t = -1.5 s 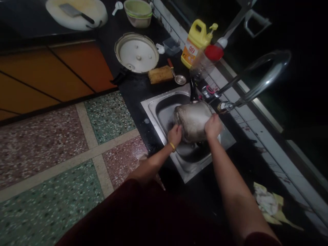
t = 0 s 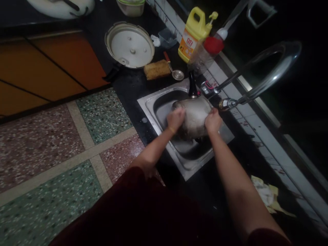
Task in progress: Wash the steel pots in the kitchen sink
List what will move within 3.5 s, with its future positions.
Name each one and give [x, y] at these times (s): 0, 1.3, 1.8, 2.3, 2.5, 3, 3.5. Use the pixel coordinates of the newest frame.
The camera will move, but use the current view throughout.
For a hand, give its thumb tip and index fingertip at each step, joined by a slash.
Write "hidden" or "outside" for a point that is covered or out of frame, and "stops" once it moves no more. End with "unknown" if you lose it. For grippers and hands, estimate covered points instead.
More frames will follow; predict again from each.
steel wool scrubber: [180, 109] [179, 113] [175, 104] [183, 124] [177, 104] [184, 114] [180, 97]
left hand: [184, 114]/[182, 118] [180, 108]/[179, 114] [181, 110]/[179, 116] [185, 116]/[182, 122] [181, 102]/[178, 107] [191, 113]/[185, 117] [191, 108]/[184, 111]
right hand: [212, 113]/[211, 110] [206, 100]/[206, 100] [203, 97]/[202, 98] [203, 96]/[202, 98] [208, 104]/[205, 104] unknown

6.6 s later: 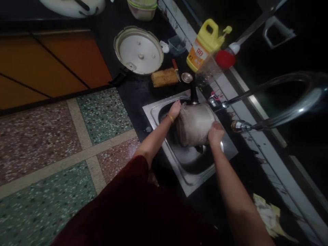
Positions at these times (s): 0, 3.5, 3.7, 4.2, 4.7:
steel wool scrubber: hidden hidden [194, 142] [198, 136] hidden
left hand: [183, 106]/[185, 103] [215, 111]/[210, 108] [214, 110]/[209, 107] [213, 110]/[206, 109] [212, 110]/[203, 108]

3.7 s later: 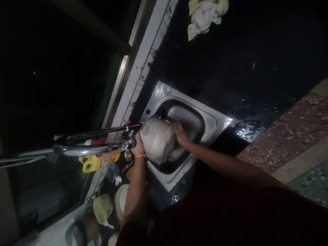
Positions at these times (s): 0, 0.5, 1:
steel wool scrubber: [175, 126] [167, 131] hidden
right hand: [174, 128]/[171, 124] [167, 130]/[163, 125] unknown

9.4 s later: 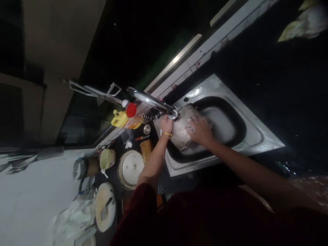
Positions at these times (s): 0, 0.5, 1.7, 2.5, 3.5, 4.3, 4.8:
steel pressure cooker pot: [185, 127] [180, 129] [185, 129] [189, 129] [191, 125] stops
steel wool scrubber: [192, 126] [193, 122] [194, 115] [189, 116] [213, 118] [191, 129] [209, 115]
left hand: [167, 115]/[171, 117] [166, 114]/[169, 116] [182, 127]/[179, 117] [184, 113]/[189, 109] [189, 124]/[190, 116] [186, 122]/[185, 114] [185, 123]/[183, 116]
right hand: [188, 128]/[187, 121] [189, 124]/[191, 116] [190, 117]/[188, 109] [191, 117]/[191, 112] [211, 120]/[208, 114] [197, 128]/[193, 120] [206, 119]/[202, 116]

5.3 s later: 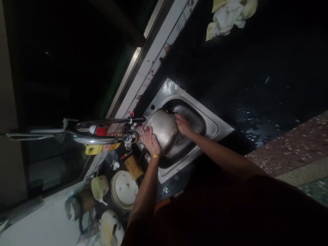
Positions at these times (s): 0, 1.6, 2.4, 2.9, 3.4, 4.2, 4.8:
steel wool scrubber: [175, 117] [183, 120] [177, 132] [175, 144] [180, 133] [175, 142] [175, 143]
right hand: [176, 121]/[171, 119] [182, 118]/[178, 115] [176, 135]/[178, 126] [174, 140]/[175, 138] [178, 135]/[178, 133] [174, 147]/[173, 136] [172, 145]/[171, 142]

